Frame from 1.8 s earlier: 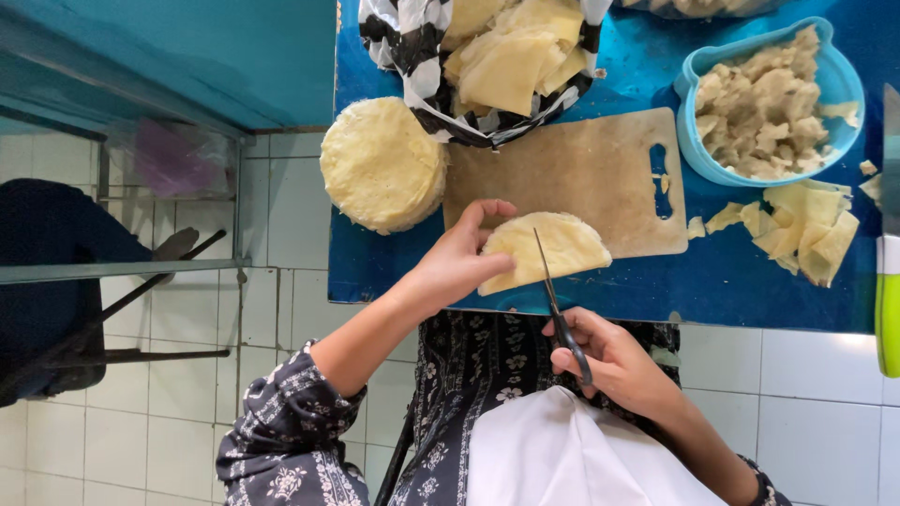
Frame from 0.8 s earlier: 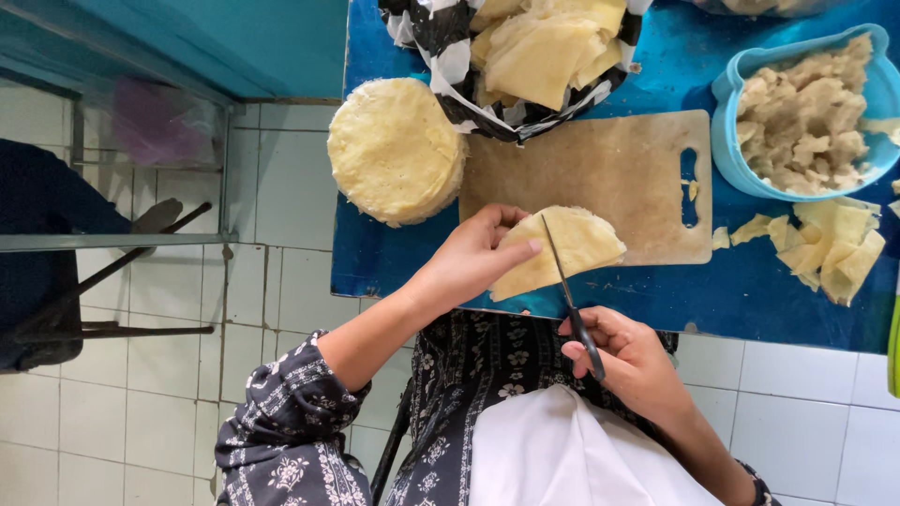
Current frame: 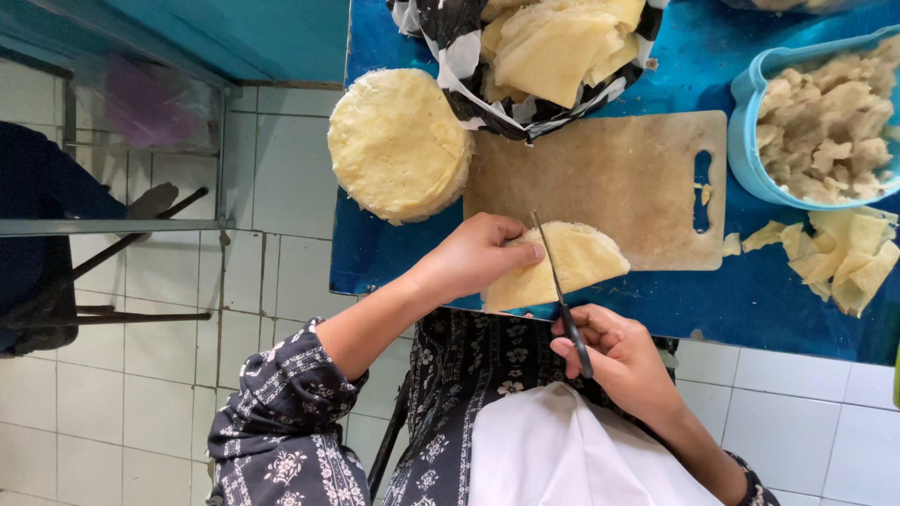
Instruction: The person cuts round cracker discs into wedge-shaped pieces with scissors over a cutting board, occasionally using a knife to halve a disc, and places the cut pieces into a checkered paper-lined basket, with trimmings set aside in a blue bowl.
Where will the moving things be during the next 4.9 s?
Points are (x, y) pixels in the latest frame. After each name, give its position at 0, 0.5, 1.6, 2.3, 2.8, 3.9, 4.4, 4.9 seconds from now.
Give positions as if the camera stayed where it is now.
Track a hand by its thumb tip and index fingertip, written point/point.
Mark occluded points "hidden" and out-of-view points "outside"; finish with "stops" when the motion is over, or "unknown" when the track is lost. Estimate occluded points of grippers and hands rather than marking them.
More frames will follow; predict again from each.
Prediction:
black-handled scissors: (562, 302) (556, 297) (797, 280) (796, 265) (782, 254) (799, 282) outside outside
half-round stack of yellow sheets: (554, 263) (555, 268) (609, 265) outside outside stops
stack of yellow cracker sheets: (398, 142) (398, 142) (398, 142) (398, 142) (398, 142) (401, 117) (285, 77) (434, 133)
left hand: (540, 251)/(523, 264) (540, 258)/(530, 268) (602, 287)/(603, 259) outside (482, 109)/(465, 108) (367, 88)/(385, 97) (242, 87)/(270, 58) (349, 109)/(372, 81)
right hand: (559, 345)/(557, 332) (554, 337)/(552, 322) (734, 313)/(724, 289) (761, 302)/(744, 268) (743, 299)/(734, 266) (757, 306)/(760, 290) (802, 345)/(811, 317) (895, 230)/outside

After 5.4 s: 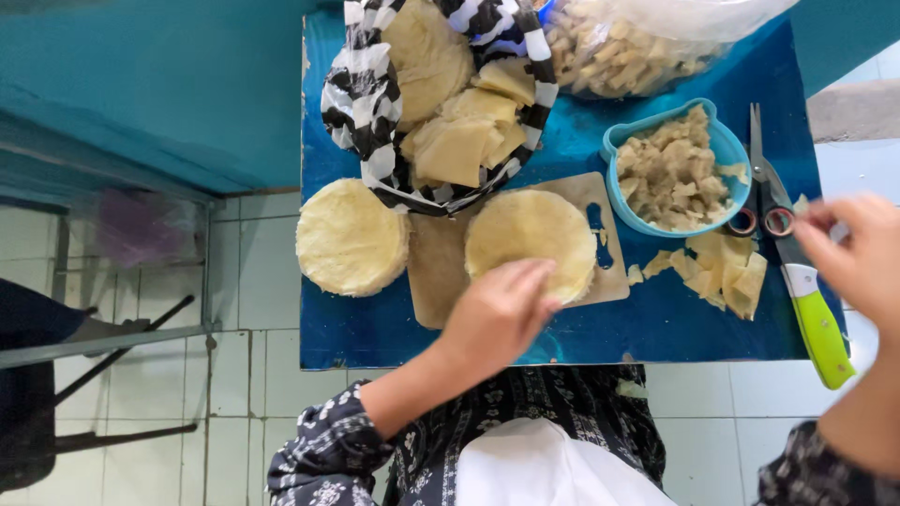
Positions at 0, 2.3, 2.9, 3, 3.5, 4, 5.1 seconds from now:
green-handled knife: (797, 270) (526, 249) (525, 258) (525, 257) (530, 263) (522, 260) (639, 366)
left hand: (547, 293)/(547, 264) (601, 151)/(612, 107) (601, 163)/(619, 114) (603, 163)/(618, 114) (582, 146)/(620, 106) (541, 304)/(520, 246) (542, 307)/(517, 247)
right hand: (787, 232)/(798, 228) (552, 328)/(549, 259) (550, 340)/(549, 273) (545, 339)/(547, 274) (547, 332)/(551, 271) (543, 326)/(545, 264) (646, 401)/(674, 343)

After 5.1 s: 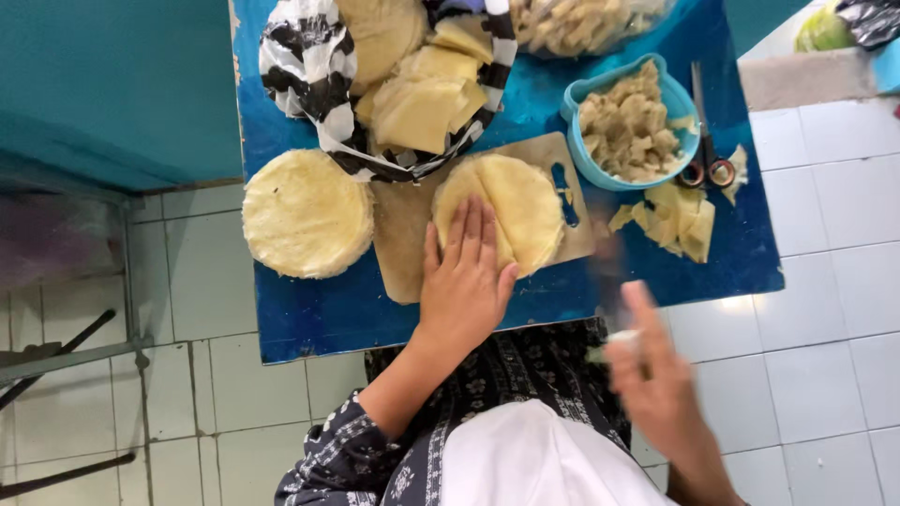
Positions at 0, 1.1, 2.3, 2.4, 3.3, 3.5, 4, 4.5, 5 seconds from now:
black-handled scissors: (705, 138) (703, 134) (582, 330) (572, 324) (537, 306) (537, 305) (530, 297) (526, 290) (526, 291)
green-handled knife: (613, 309) (746, 203) (743, 218) stops
stack of yellow cracker sheets: (498, 215) (504, 217) (504, 218) (504, 224) (499, 232) (498, 232) (498, 237) stops
left hand: (514, 266)/(486, 208) (478, 226)/(446, 228) (505, 259)/(443, 207) (506, 265)/(445, 211) (506, 277)/(450, 215) (505, 276)/(450, 212) (506, 284)/(455, 218) (502, 286)/(459, 223) (487, 217)/(478, 201)
right hand: (619, 344)/(640, 287) (685, 176)/(714, 167) (587, 373)/(554, 355) (572, 365)/(543, 347) (544, 350)/(535, 339) (542, 354)/(534, 344) (541, 343)/(533, 335) (541, 334)/(535, 328) (530, 331)/(523, 319)

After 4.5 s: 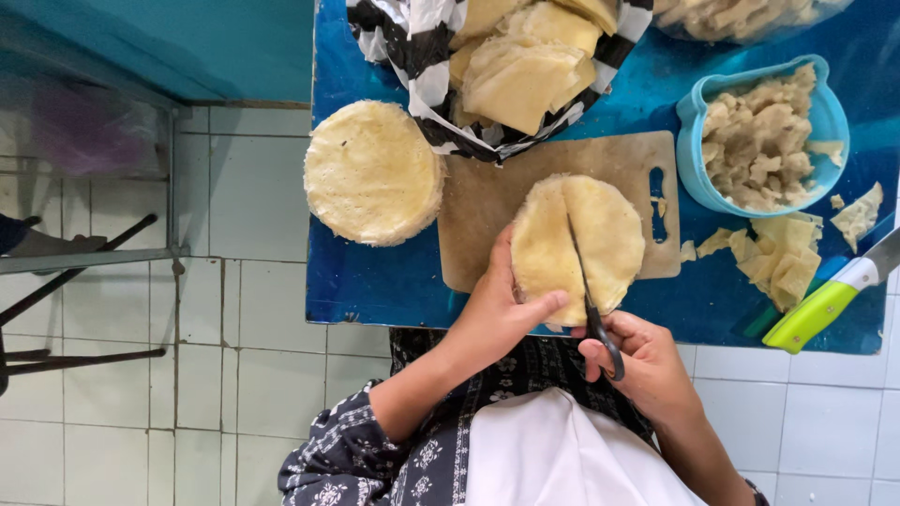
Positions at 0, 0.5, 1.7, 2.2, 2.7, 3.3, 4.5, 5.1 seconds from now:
black-handled scissors: (591, 304) (580, 297) (602, 322) (602, 299) (599, 285) (592, 274) (652, 180) (590, 363)
stack of yellow cracker sheets: (577, 249) (567, 243) (566, 250) (565, 246) (565, 248) (564, 250) (555, 240) (498, 260)
half-round stack of yellow sheets: hidden hidden hidden hidden hidden hidden (582, 288) (582, 244)
left hand: (565, 294)/(530, 214) (563, 214)/(552, 190) (556, 220)/(558, 197) (556, 216)/(549, 188) (559, 221)/(553, 195) (559, 216)/(561, 222) (553, 259)/(560, 206) (497, 266)/(505, 255)
right hand: (587, 344)/(580, 333) (575, 338)/(569, 322) (592, 354)/(619, 326) (602, 336)/(627, 310) (600, 326)/(629, 302) (592, 313)/(615, 287) (586, 234)/(601, 205) (599, 419)/(587, 379)

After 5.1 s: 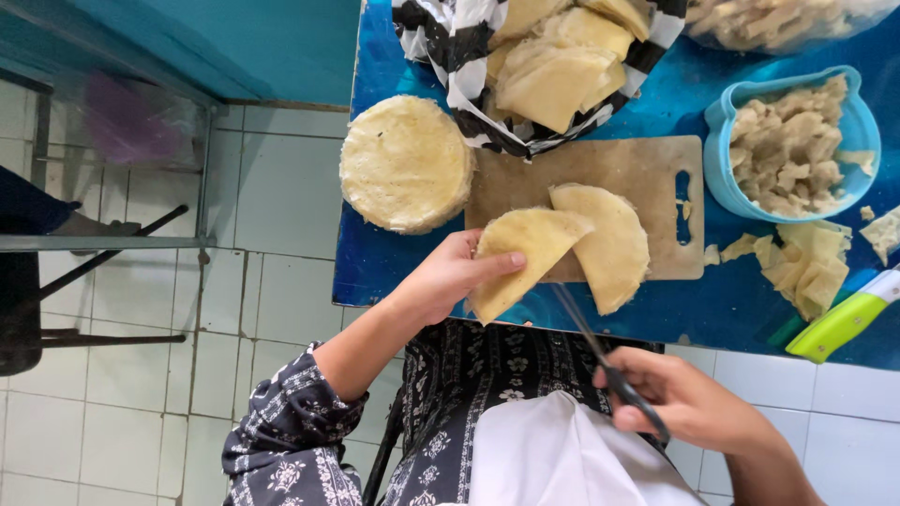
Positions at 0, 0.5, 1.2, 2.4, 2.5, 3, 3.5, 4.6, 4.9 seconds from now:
black-handled scissors: (607, 365) (562, 334) (554, 329) (536, 332) (537, 332) (534, 330) (652, 335) (737, 336) (712, 329)
stack of yellow cracker sheets: (520, 257) (522, 278) (520, 287) (517, 301) (517, 301) (515, 298) (546, 296) (636, 6) (614, 32)
left hand: (520, 262)/(527, 253) (521, 288)/(530, 281) (522, 285)/(526, 291) (509, 289)/(500, 296) (508, 288)/(501, 296) (505, 283)/(495, 294) (526, 314)/(579, 264) (628, 66)/(661, 18) (592, 239)/(588, 194)
right hand: (616, 420)/(604, 382) (558, 380)/(565, 356) (549, 376)/(555, 356) (526, 378)/(540, 357) (527, 375)/(543, 356) (520, 368)/(535, 358) (640, 388)/(626, 351) (710, 381)/(698, 348) (688, 374)/(681, 338)

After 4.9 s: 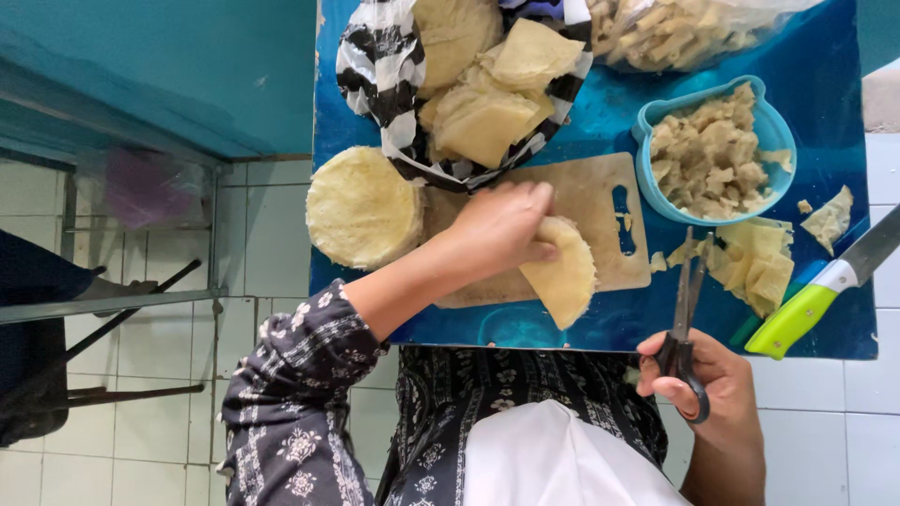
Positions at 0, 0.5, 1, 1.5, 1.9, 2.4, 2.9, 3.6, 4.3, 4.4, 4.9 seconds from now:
black-handled scissors: (679, 335) (581, 383) (544, 380) (524, 367) (524, 363) (520, 352) (523, 346) (515, 347) (678, 349) (710, 355) (733, 297)
half-round stack of yellow sheets: (561, 270) (525, 274) (501, 297) (500, 306) (496, 311) (495, 317) (493, 315) (490, 322) (536, 319) (531, 313) (550, 313)
left hand: (551, 257)/(541, 216) (513, 268)/(507, 223) (490, 299)/(471, 243) (488, 313)/(457, 249) (480, 305)/(457, 257) (486, 311)/(470, 267) (486, 311)/(472, 272) (480, 304)/(477, 313) (535, 317)/(569, 282) (530, 317)/(549, 262) (546, 326)/(545, 291)
right hand: (660, 382)/(653, 346) (586, 433)/(572, 405) (545, 428)/(540, 403) (514, 415)/(519, 388) (516, 408)/(526, 391) (512, 404)/(521, 387) (512, 392)/(521, 379) (500, 387)/(518, 380) (636, 394)/(639, 369) (669, 390)/(668, 364) (695, 320)/(691, 295)

